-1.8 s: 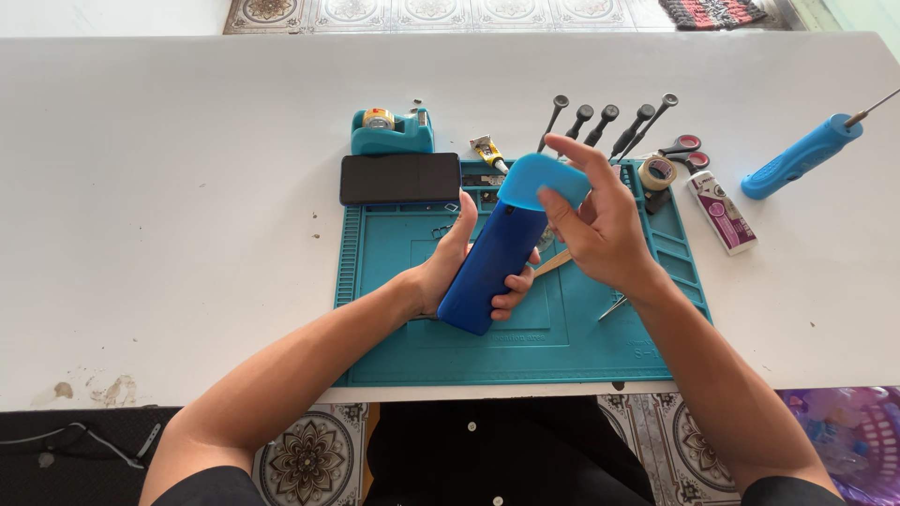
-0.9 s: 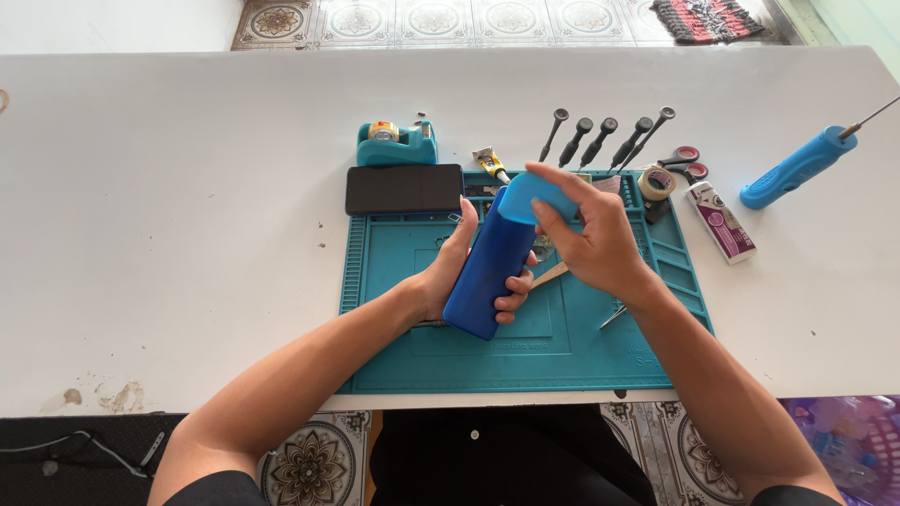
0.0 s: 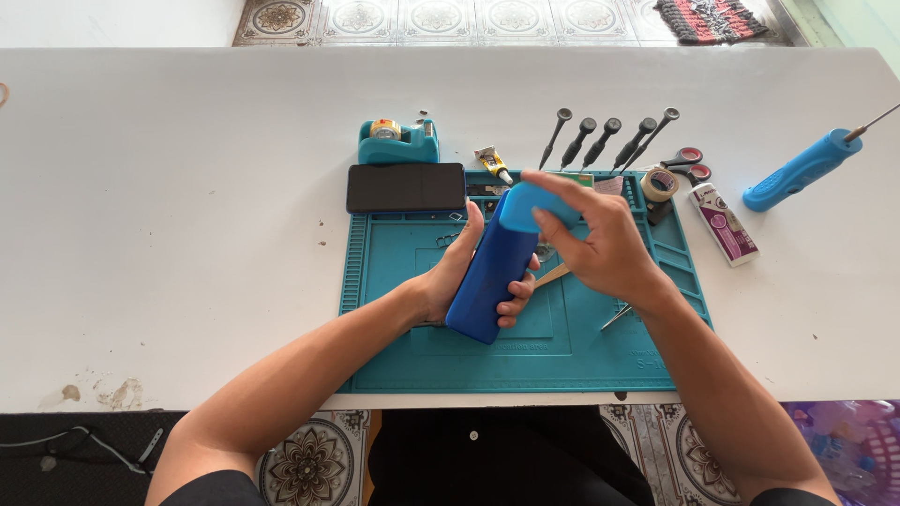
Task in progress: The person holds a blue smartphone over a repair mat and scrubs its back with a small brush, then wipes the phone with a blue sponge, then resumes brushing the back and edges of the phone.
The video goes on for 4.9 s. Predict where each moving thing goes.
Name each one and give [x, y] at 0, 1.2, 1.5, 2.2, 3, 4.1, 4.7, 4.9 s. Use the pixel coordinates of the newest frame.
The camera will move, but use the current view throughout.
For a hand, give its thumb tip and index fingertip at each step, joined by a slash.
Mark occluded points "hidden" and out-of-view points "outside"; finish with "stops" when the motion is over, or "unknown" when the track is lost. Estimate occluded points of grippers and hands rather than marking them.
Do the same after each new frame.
blue smartphone: [494, 267] [493, 268] [490, 269] [499, 268] [513, 270] [499, 263] [504, 265] [506, 268]
light blue plastic pry card: [539, 208] [538, 205] [537, 207] [542, 202] [559, 203] [557, 204] [562, 205] [564, 211]
left hand: [465, 200]/[529, 271] [463, 198]/[529, 270] [462, 198]/[528, 269] [482, 212]/[531, 266] [501, 222]/[532, 262] [503, 214]/[521, 260] [507, 218]/[510, 264] [509, 221]/[510, 263]
right hand: [537, 213]/[527, 170] [532, 214]/[522, 171] [532, 215]/[522, 172] [539, 211]/[531, 169] [555, 205]/[548, 173] [552, 209]/[542, 177] [557, 206]/[548, 176] [560, 208]/[551, 179]

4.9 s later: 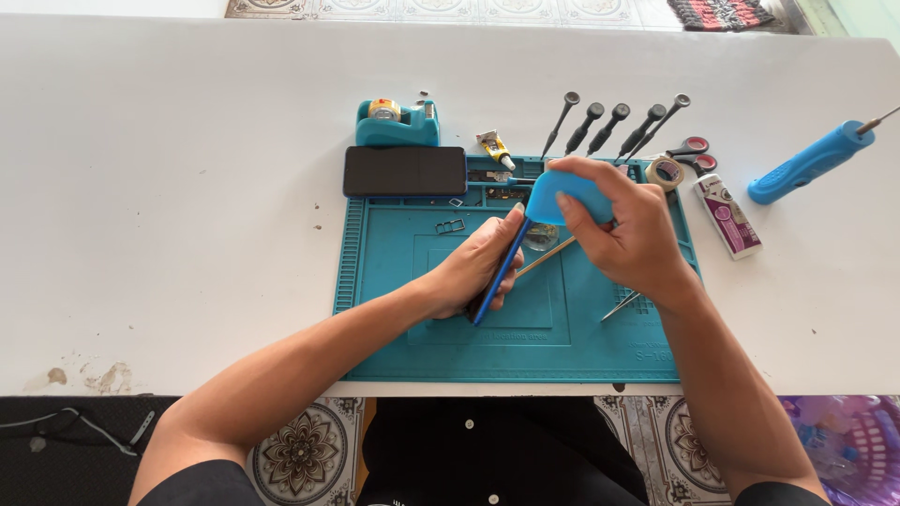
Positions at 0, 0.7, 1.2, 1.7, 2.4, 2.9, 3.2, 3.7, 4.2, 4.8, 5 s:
right hand: [565, 196]/[557, 165] [567, 193]/[561, 163] [562, 201]/[555, 172] [557, 202]/[550, 172] [547, 206]/[541, 173] [556, 192]/[552, 158] stops

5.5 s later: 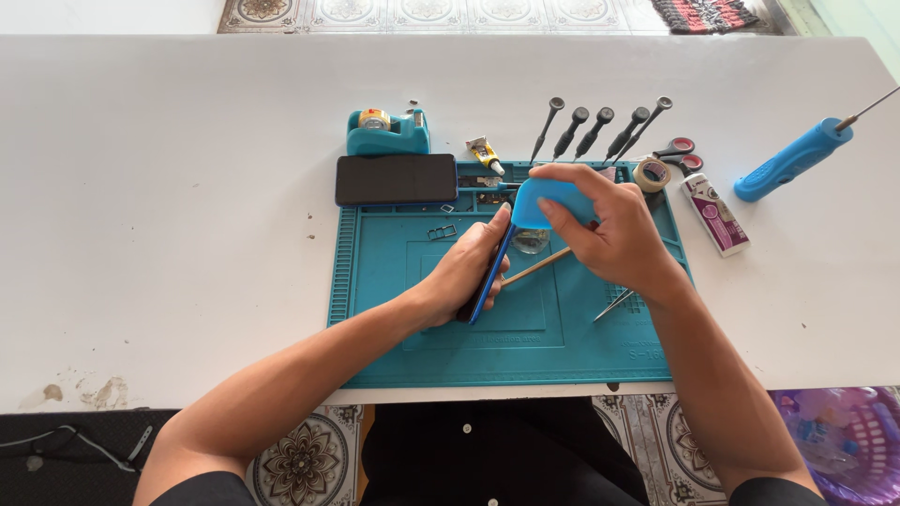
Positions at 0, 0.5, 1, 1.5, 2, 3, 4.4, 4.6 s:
blue smartphone: [496, 254] [496, 253] [496, 255] [496, 254] [496, 249] [484, 253] [473, 245] [474, 247]
light blue plastic pry card: [553, 204] [557, 195] [557, 201] [563, 196] [563, 188] [548, 187] [514, 208] [522, 201]
left hand: [501, 208]/[498, 248] [500, 208]/[497, 248] [503, 210]/[499, 249] [505, 209]/[502, 246] [494, 203]/[495, 248] [486, 198]/[504, 251] [474, 196]/[496, 249] [475, 196]/[497, 250]
right hand: [543, 205]/[536, 173] [547, 196]/[542, 168] [551, 196]/[545, 167] [553, 201]/[544, 170] [555, 189]/[556, 157] [537, 193]/[541, 162] [505, 213]/[510, 183] [513, 204]/[521, 175]

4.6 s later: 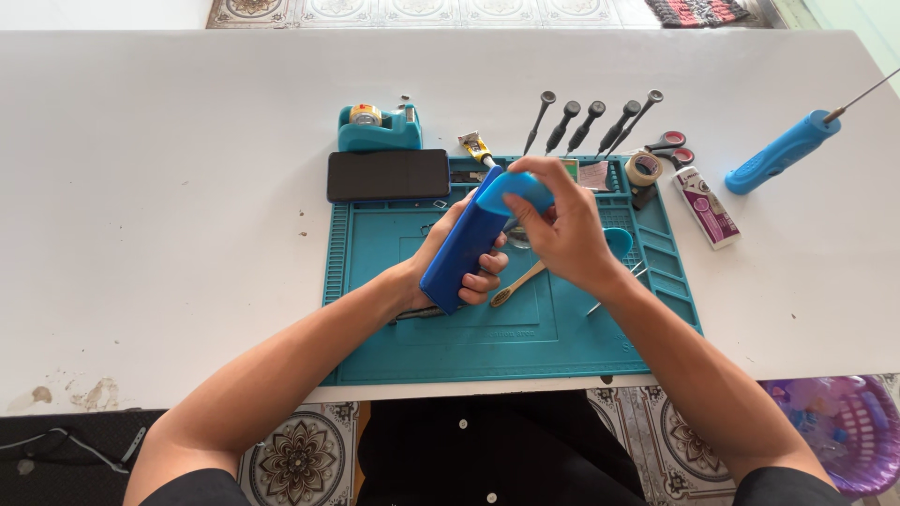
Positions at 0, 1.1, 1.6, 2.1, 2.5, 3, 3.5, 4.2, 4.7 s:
light blue plastic pry card: [515, 195] [516, 198] [502, 204] [493, 216] [506, 211] [574, 168] [510, 206] [524, 194] [515, 195]
left hand: [468, 191]/[491, 245] [463, 192]/[489, 245] [452, 190]/[485, 243] [451, 191]/[490, 248] [459, 185]/[502, 242] [481, 192]/[499, 235] [503, 211]/[506, 235] [480, 195]/[497, 240] [466, 188]/[498, 238]
right hand: [506, 198]/[513, 169] [504, 202]/[507, 173] [494, 209]/[501, 189] [486, 223]/[510, 224] [493, 228]/[502, 231] [542, 180]/[549, 197] [494, 220]/[511, 240] [509, 203]/[511, 200] [512, 203]/[513, 195]

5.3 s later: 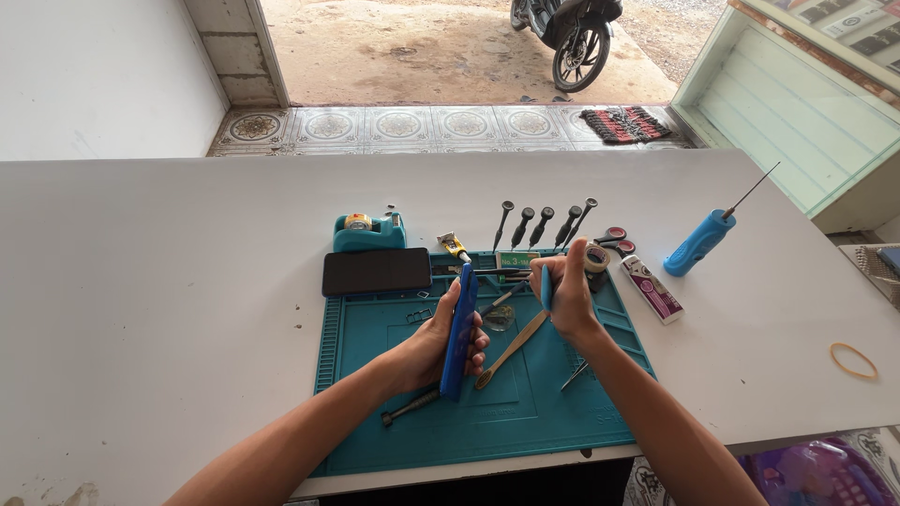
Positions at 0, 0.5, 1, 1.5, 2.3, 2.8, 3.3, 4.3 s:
light blue plastic pry card: [546, 288] [539, 291] [536, 291] [567, 288] [555, 281] [561, 278] stops
left hand: [452, 281]/[478, 326] [454, 281]/[478, 327] [455, 282]/[479, 327] [453, 283]/[479, 327] [456, 283]/[479, 328] [434, 285]/[483, 331] stops
right hand: [586, 243]/[553, 294] [568, 242]/[516, 228] [560, 242]/[512, 235] [591, 241]/[564, 289] [563, 232]/[556, 287] stops

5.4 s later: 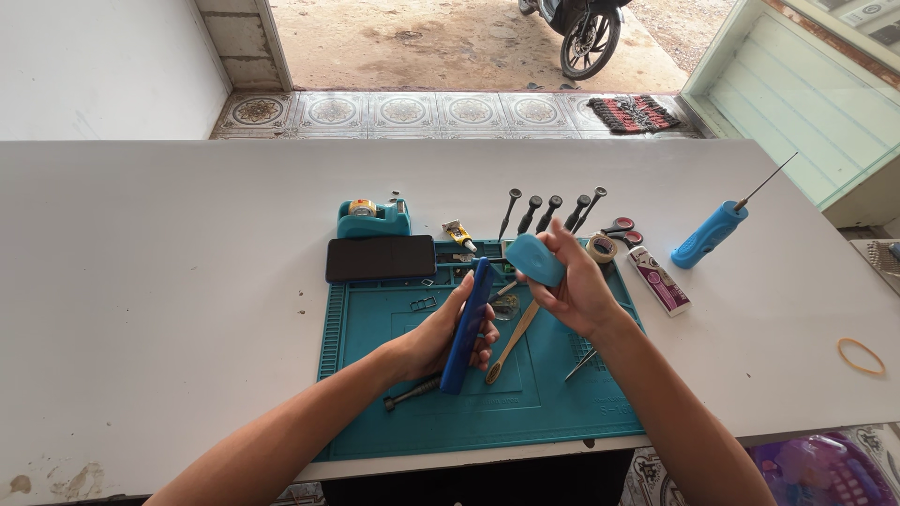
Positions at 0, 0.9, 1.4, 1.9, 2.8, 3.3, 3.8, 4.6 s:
light blue plastic pry card: [536, 260] [519, 263] [511, 274] [512, 276] [510, 277] [508, 280] stops
right hand: [562, 219]/[534, 247] [515, 260]/[510, 268] [503, 267]/[503, 261] [502, 269]/[499, 258] [506, 290]/[514, 288] [507, 294]/[512, 292] stops

